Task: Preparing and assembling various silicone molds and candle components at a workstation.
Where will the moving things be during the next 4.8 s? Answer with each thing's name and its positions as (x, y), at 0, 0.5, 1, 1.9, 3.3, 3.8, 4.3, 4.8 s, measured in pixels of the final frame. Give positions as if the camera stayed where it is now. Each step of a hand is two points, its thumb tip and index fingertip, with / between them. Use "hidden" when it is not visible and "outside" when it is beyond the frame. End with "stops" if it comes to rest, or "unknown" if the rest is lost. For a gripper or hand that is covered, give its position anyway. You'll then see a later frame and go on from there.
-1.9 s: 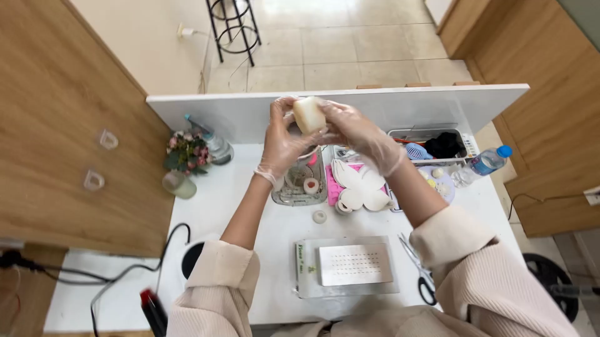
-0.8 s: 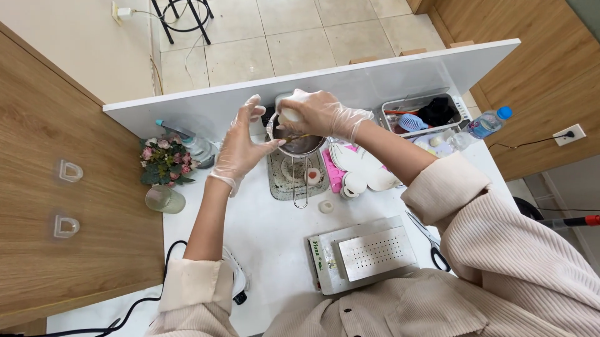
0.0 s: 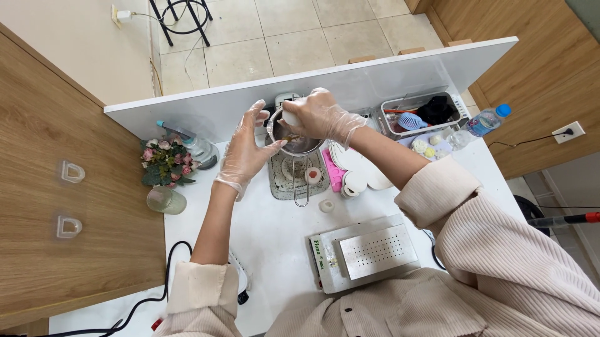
cream round silicone mold: (291, 116) (290, 119) (289, 117) (282, 113) (281, 115) (284, 119) (286, 127) (294, 129)
left hand: (285, 145)/(261, 101) (279, 120)/(269, 104) (306, 131)/(281, 95) (302, 115)/(288, 105) (270, 95)/(287, 105) (260, 90)/(290, 85) (273, 94)/(299, 86) (287, 102)/(302, 105)
right hand: (283, 127)/(286, 109) (281, 132)/(283, 108) (295, 136)/(282, 86) (314, 122)/(309, 94) (328, 103)/(316, 96) (346, 110)/(332, 103) (330, 134)/(320, 128) (309, 140)/(304, 133)

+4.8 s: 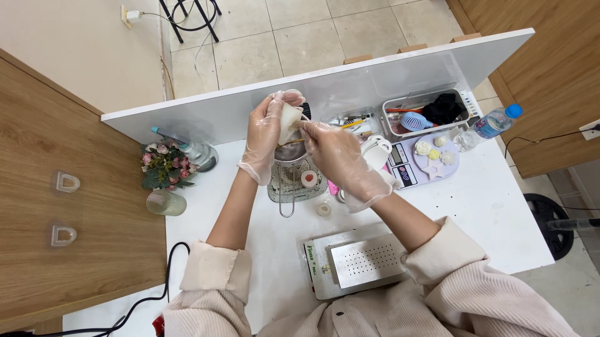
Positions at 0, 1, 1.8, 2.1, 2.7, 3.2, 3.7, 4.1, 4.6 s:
cream round silicone mold: (289, 122) (285, 114) (276, 108) (270, 109) (274, 114) (280, 112) (286, 110) (281, 109) (274, 113)
left hand: (280, 94)/(297, 96) (285, 94)/(291, 99) (269, 89)/(282, 104) (257, 84)/(275, 92) (262, 87)/(274, 95) (273, 86)/(285, 97) (287, 96)/(291, 101) (279, 92)/(286, 101) (267, 90)/(276, 100)
right hand: (304, 134)/(299, 126) (298, 136)/(286, 131) (296, 144)/(294, 132) (296, 138)/(291, 124) (292, 133)/(286, 119) (294, 125)/(284, 116) (297, 127)/(289, 122) (293, 137)/(287, 126) (286, 140)/(282, 124)

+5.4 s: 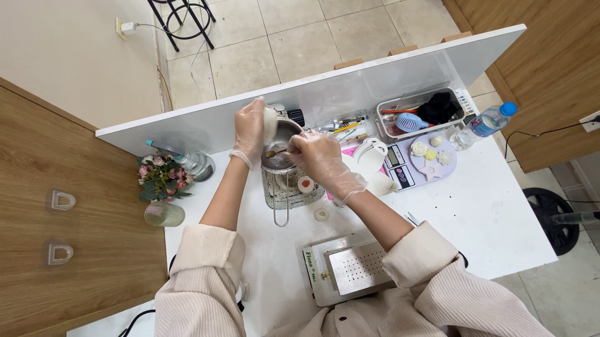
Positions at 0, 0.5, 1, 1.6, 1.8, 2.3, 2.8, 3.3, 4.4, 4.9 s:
cream round silicone mold: (269, 123) (258, 117) (269, 121) (277, 129) (257, 121) (218, 250) outside outside outside hidden
left hand: (261, 96)/(268, 112) (241, 93)/(261, 96) (261, 99)/(269, 115) (303, 127)/(297, 136) (255, 118)/(261, 116) (179, 243)/(196, 232) outside outside unknown
right hand: (288, 155)/(292, 151) (288, 152)/(292, 146) (292, 150)/(301, 150) (319, 149)/(324, 109) (306, 160)/(311, 107) (279, 181)/(273, 164) outside outside outside unknown

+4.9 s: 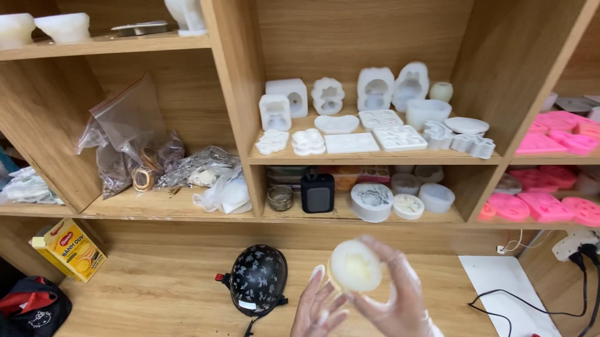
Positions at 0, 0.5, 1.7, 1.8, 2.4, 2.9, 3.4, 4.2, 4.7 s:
cream round silicone mold: (356, 266) (370, 206) (285, 115) (281, 115) (278, 124) (285, 110) stops
right hand: (351, 292)/(368, 240) (367, 228)/(405, 179) (285, 110)/(290, 112) (280, 115)/(290, 112) (273, 127)/(295, 118) (284, 109)/(300, 104) (310, 138)/(314, 127) (415, 181)/(406, 166) outside

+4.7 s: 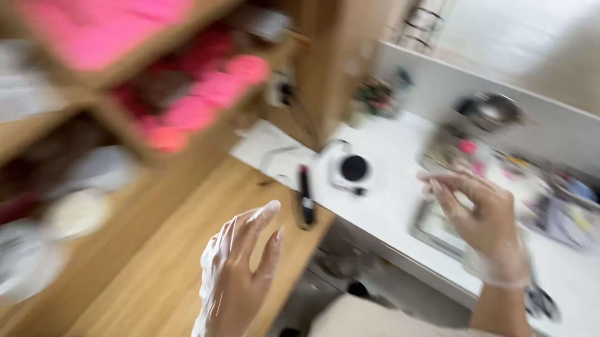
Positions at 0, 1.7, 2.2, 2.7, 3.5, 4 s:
small whitish round silicone mold: hidden hidden hidden (175, 34) (0, 17) outside

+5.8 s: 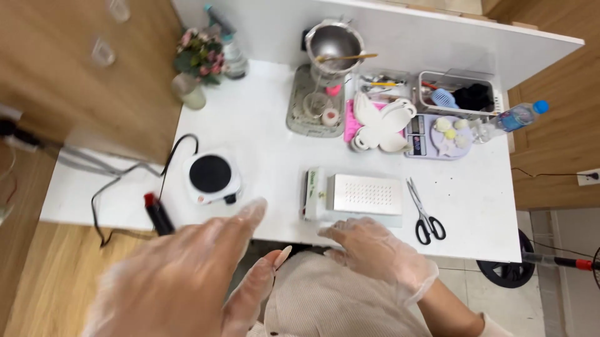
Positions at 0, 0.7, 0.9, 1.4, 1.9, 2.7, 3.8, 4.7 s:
translucent round mold with red wax: (330, 116) (330, 116) (330, 116) (333, 114) (331, 123) (405, 97) (408, 104) (392, 120)
left hand: outside/(252, 288) (292, 186)/(281, 176) (296, 177)/(289, 164) (335, 132)/(319, 99) (338, 131)/(325, 116) (407, 115)/(408, 72) (427, 123)/(418, 67) (401, 134)/(403, 90)
right hand: (330, 257)/(324, 233) (364, 225)/(371, 209) (357, 228)/(367, 214) (383, 203)/(391, 196) (414, 196)/(415, 189) (406, 190)/(404, 179) (400, 203)/(404, 193) (399, 201)/(398, 186)

